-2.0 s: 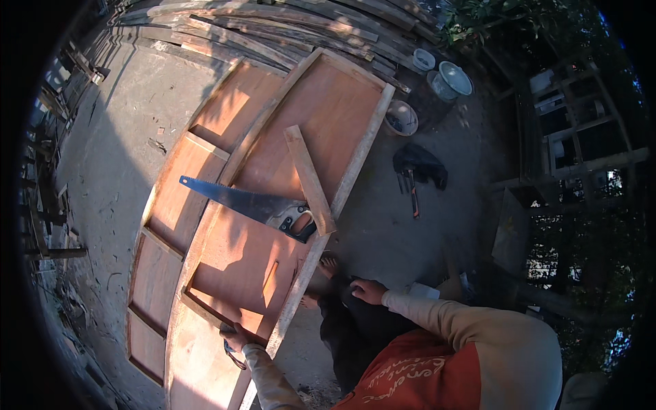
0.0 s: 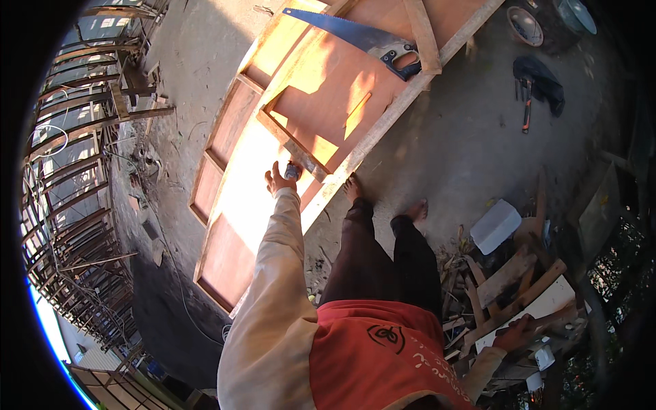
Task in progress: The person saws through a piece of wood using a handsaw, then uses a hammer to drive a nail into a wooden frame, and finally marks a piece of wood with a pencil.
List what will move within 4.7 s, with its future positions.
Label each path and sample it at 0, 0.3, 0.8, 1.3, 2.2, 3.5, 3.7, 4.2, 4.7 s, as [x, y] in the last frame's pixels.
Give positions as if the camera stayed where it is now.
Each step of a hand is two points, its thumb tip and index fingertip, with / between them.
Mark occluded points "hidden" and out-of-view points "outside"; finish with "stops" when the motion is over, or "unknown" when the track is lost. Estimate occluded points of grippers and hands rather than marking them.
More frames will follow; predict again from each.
wooden-handled hammer: [512, 326] [378, 222] [336, 204] [362, 199] [344, 186] [320, 168] [324, 166] [312, 170] [291, 167]
short wooden cross brace: [292, 146] [292, 146] [292, 146] [297, 143] [271, 157] [284, 157] [286, 155] [294, 144] [290, 148]
tape measure with wrist strap: [293, 171] [296, 171] [274, 198] stops
left hand: [290, 176]/[276, 163] [282, 168]/[274, 154] [262, 143]/[260, 144] [281, 127]/[284, 128] [256, 138]/[259, 140] [259, 142]/[262, 144] [263, 140]/[265, 142] [262, 135]/[263, 134] [256, 143]/[256, 144]
right hand: [525, 314]/[528, 314] [364, 244]/[366, 246] [325, 225]/[329, 227] [353, 219]/[356, 223] [337, 204]/[340, 208] [312, 184]/[317, 185] [316, 183]/[320, 184] [305, 186]/[308, 187] [286, 184]/[289, 184]

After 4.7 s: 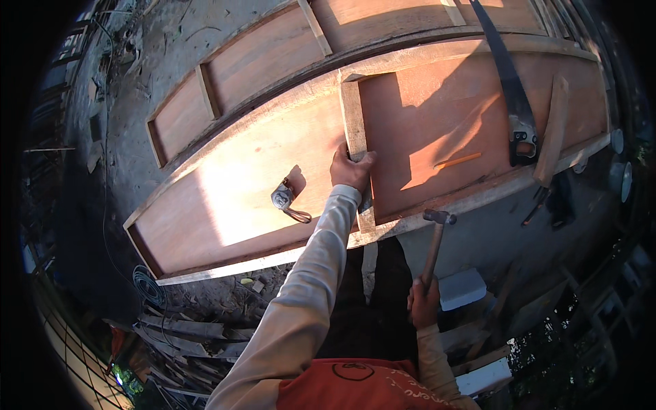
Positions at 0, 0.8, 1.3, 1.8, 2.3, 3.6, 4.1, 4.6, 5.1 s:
wooden-handled hammer: [433, 252] [401, 150] [394, 147] [338, 159] [309, 180] [349, 272] [344, 273] [361, 265] [312, 175]
short wooden cross brace: [358, 152] [341, 153] [338, 160] [314, 175] [304, 181] [306, 198] [296, 207] [302, 201] [307, 177]
left hand: [372, 153]/[358, 148] [359, 173]/[325, 156] [350, 192]/[323, 178] [335, 205]/[306, 190] [322, 208]/[296, 198] [322, 221]/[300, 204] [312, 227]/[293, 214] [318, 221]/[298, 213] [320, 195]/[300, 191]
right hand: [417, 278]/[417, 278] [390, 175]/[388, 181] [367, 157]/[366, 169] [328, 179]/[335, 188] [299, 221]/[314, 219] [360, 294]/[368, 285] [356, 295]/[364, 288] [356, 288]/[360, 288] [310, 187]/[310, 196]

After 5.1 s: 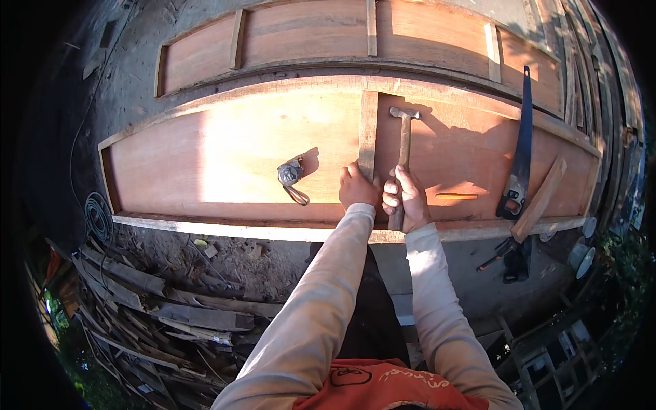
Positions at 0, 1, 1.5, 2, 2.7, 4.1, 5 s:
wooden-handled hammer: [403, 156] [388, 158] [389, 281] [348, 265] [377, 260] outside hidden
short wooden cross brace: [367, 154] [372, 157] [385, 163] [377, 165] [380, 162] [395, 197] [395, 197]
left hand: [376, 175]/[355, 164] [384, 174]/[363, 163] [404, 181]/[374, 169] [394, 185]/[367, 173] [393, 182]/[368, 169] outside outside
right hand: [397, 166]/[389, 173] [398, 189]/[407, 180] [388, 313]/[394, 298] [342, 288]/[353, 267] [375, 290]/[376, 275] outside outside

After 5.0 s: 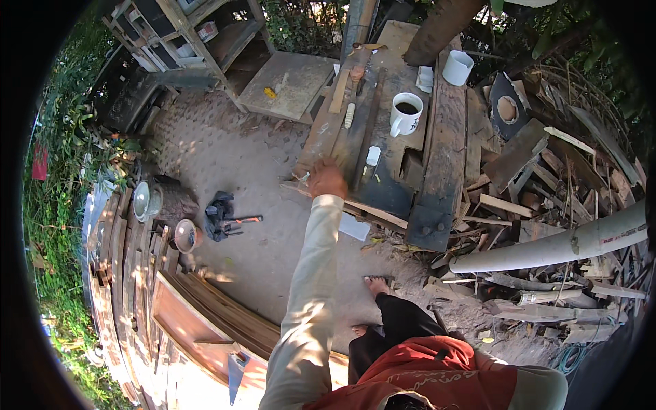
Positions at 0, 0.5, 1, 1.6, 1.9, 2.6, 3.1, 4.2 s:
wooden-handled hammer: hidden hidden hidden [312, 405] outside outside outside [357, 405]
steel nail: [377, 177] [369, 179] [360, 182] hidden hidden outside outside [338, 399]
left hand: [337, 177]/[330, 165] [383, 163]/[376, 158] [358, 189]/[355, 190] outside outside outside outside [338, 401]/[339, 398]
right hand: [441, 322]/[446, 320] [447, 322]/[451, 321] [445, 319]/[450, 317] outside outside outside outside [357, 409]/[358, 407]

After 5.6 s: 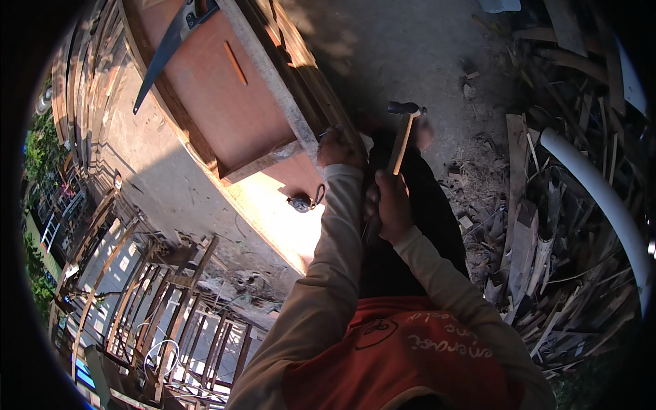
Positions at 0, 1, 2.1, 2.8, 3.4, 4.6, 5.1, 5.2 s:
wooden-handled hammer: [397, 154] [440, 138] [397, 131] [348, 161] [462, 138] [435, 148] [317, 170] [386, 128]
left hand: [343, 139]/[341, 126] [304, 141]/[299, 123] [299, 140]/[296, 121] [297, 148]/[294, 129] [296, 146]/[293, 126] [291, 145]/[287, 127] [288, 147]/[283, 130] [288, 149]/[283, 133]
right hand: [375, 174]/[376, 180] [410, 142]/[410, 150] [387, 148]/[390, 160] [365, 167]/[368, 175] [403, 140]/[401, 148] [365, 151]/[361, 160] [334, 172]/[336, 183] [376, 141]/[374, 153]

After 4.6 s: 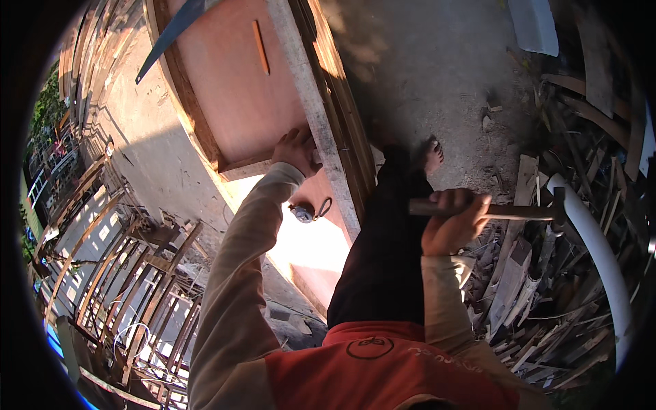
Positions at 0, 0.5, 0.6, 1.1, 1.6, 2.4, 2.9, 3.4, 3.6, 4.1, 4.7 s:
wooden-handled hammer: [504, 212] [359, 203] [456, 175] [510, 203] [350, 210] [346, 202] [279, 229] [160, 291] [169, 321] [186, 295] [158, 259]
short wooden cross brace: [264, 165] [263, 169] [264, 173] [263, 165] [264, 170] [266, 170] [269, 175] [286, 182] stops
left hand: [319, 158]/[319, 135] [314, 158]/[313, 138] [313, 161]/[311, 141] [312, 157]/[310, 132] [314, 160]/[313, 138] [308, 160]/[307, 135] [257, 182]/[255, 155] [182, 297]/[190, 282] [181, 328]/[183, 312] [202, 314]/[196, 309] [192, 253]/[195, 250]
right hand: [427, 196]/[418, 203] [382, 210]/[379, 222] [443, 187]/[434, 198] [489, 184]/[475, 183] [468, 187]/[455, 196] [375, 204]/[371, 217] [274, 254]/[284, 264] [188, 336]/[188, 323] [190, 352]/[180, 338] [196, 312]/[192, 306] [162, 266]/[162, 259]

